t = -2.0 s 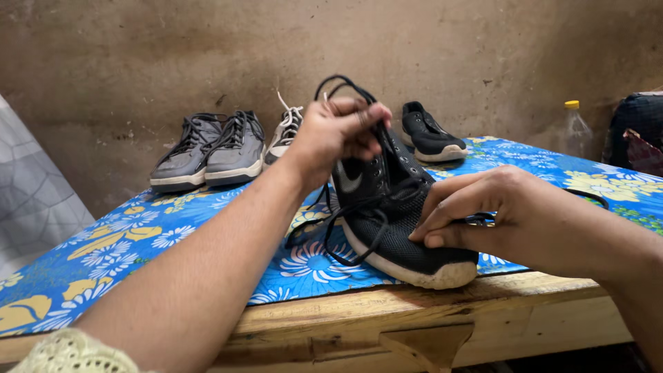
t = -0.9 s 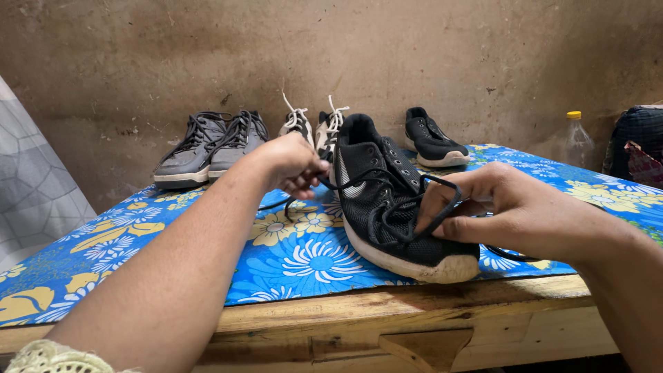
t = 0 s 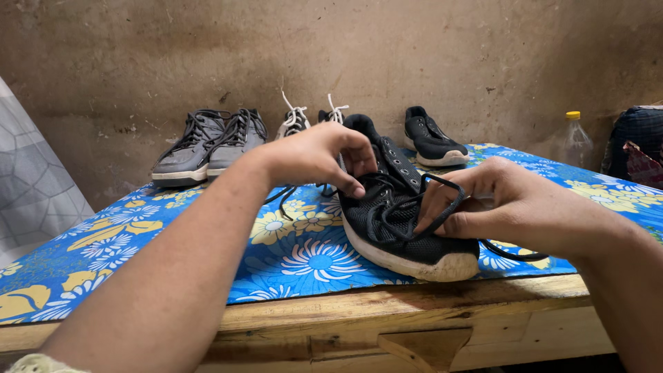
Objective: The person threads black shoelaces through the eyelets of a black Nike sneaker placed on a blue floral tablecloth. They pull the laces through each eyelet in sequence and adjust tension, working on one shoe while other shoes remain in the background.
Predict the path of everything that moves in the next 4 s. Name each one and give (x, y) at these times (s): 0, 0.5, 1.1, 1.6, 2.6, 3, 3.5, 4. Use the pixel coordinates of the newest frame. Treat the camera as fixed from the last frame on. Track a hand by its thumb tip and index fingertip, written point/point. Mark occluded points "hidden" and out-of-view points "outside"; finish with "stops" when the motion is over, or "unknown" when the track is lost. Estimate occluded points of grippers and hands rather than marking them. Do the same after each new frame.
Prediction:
black shoelace: (381, 189) (385, 184) (376, 160) (288, 193) (352, 184) (384, 176) (374, 156) (369, 151)
left hand: (359, 196)/(368, 176) (381, 171)/(372, 179) (333, 114)/(325, 113) (300, 124)/(297, 127) (374, 187)/(382, 171) (378, 177)/(376, 169) (356, 134)/(355, 131) (352, 133)/(352, 139)
right hand: (438, 230)/(427, 231) (431, 233)/(416, 222) (429, 234)/(415, 238) (438, 233)/(423, 234) stops

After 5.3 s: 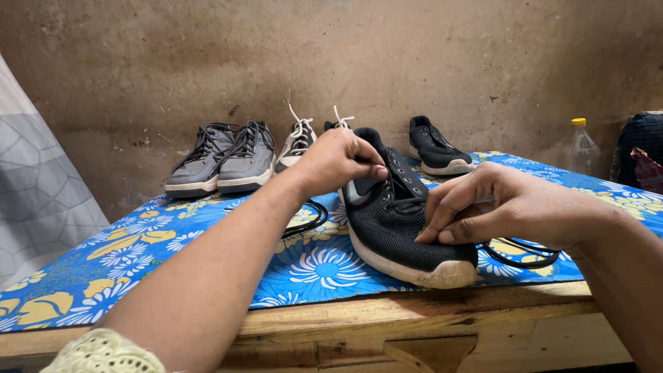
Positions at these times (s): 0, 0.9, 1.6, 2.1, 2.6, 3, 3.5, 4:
black shoelace: (392, 184) (389, 179) (376, 154) (371, 152) (372, 152) (385, 152) (377, 155) (322, 192)
left hand: (383, 177)/(383, 168) (374, 177)/(372, 177) (359, 144)/(360, 136) (349, 142)/(345, 135) (347, 136)/(352, 128) (371, 137)/(377, 133) (364, 146)/(376, 140) (332, 152)/(327, 141)
right hand: (442, 245)/(429, 245) (400, 164)/(399, 168) (394, 166)/(392, 161) (403, 158)/(395, 150) (401, 167)/(377, 154) (406, 162)/(380, 132) (391, 165)/(387, 157) (394, 164)/(391, 166)

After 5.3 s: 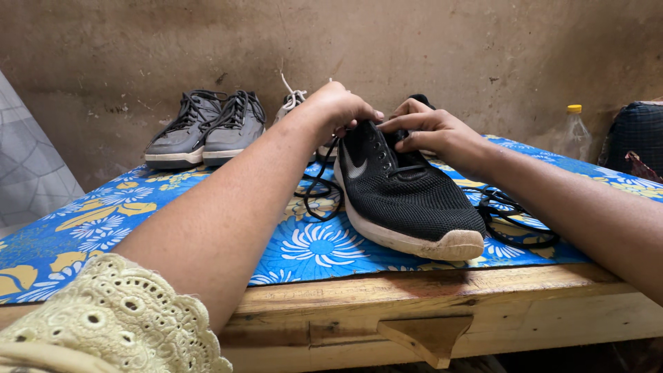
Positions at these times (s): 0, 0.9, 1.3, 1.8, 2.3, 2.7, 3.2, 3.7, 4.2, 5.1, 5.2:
black shoelace: (325, 171) (362, 126) (353, 119) (367, 115) (364, 127) (353, 129) (358, 68) (340, 154) (337, 159) (342, 127) (334, 152)
left hand: (379, 119)/(359, 120) (378, 101)/(384, 106) (357, 72)/(353, 112) (382, 121)/(385, 113) (352, 113)/(366, 109) (402, 91)/(410, 87) outside/(279, 7) (335, 157)/(332, 167) (354, 144)/(326, 159) (369, 99)/(378, 102) (395, 103)/(382, 103)
right hand: (401, 149)/(377, 136) (402, 118)/(402, 115) (408, 105)/(404, 108) (413, 89)/(411, 89) (425, 129)/(392, 104) (409, 109)/(403, 75) (407, 111)/(401, 107) (395, 127)/(386, 121) (389, 127)/(383, 124) (407, 104)/(402, 97) (403, 107)/(401, 102)

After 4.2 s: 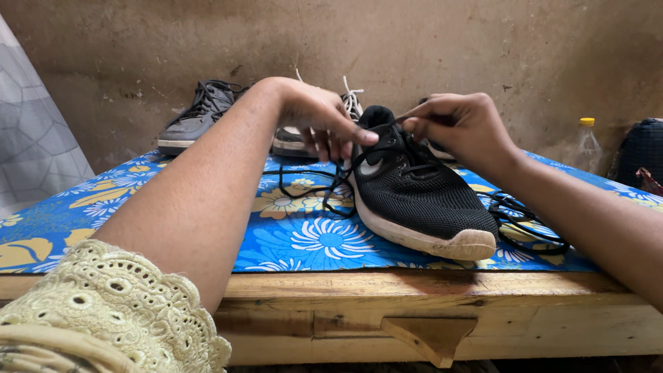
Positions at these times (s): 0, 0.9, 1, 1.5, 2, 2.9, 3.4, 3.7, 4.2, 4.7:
black shoelace: (352, 155) (359, 123) (349, 148) (349, 149) (343, 192) (339, 176) (338, 191) (343, 193) stops
left hand: (371, 141)/(340, 155) (388, 97)/(397, 100) (415, 102)/(402, 101) (415, 98)/(401, 91) (414, 118)/(413, 113) (408, 149)/(410, 152) (411, 162)/(410, 163) (421, 160)/(418, 162) (426, 162)/(424, 163) (428, 161)/(423, 164)
right hand: (407, 126)/(401, 122) (426, 103)/(422, 96) (423, 107)/(420, 101) (424, 108)/(421, 101) (422, 126)/(423, 114) (445, 168)/(409, 139) (445, 171)/(429, 147) stops

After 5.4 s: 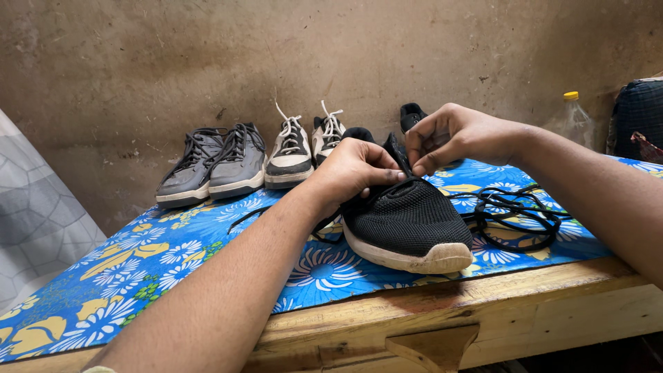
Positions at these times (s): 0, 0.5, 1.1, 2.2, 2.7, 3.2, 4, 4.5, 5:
black shoelace: (331, 221) (356, 207) (355, 207) (329, 222) (331, 217) (361, 193) (366, 189) (370, 186) (375, 184)
left hand: (403, 179)/(398, 179) (409, 170)/(400, 178) (390, 164)/(398, 177) (383, 164)/(392, 165) (380, 176)/(393, 167) (376, 156)/(367, 156) (368, 149)/(362, 157) stops
right hand: (418, 174)/(418, 170) (423, 159)/(424, 161) (420, 168)/(396, 148) (421, 168)/(424, 166) (425, 163)/(418, 165) (420, 175)/(421, 176) (430, 179)/(428, 179) (424, 168)/(410, 163) (431, 170)/(432, 171)

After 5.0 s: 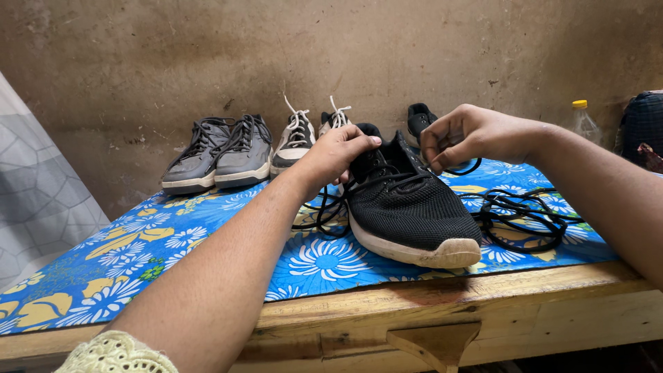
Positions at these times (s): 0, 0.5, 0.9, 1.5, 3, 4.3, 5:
black shoelace: (383, 180) (392, 181) (393, 182) (401, 182) (420, 172) stops

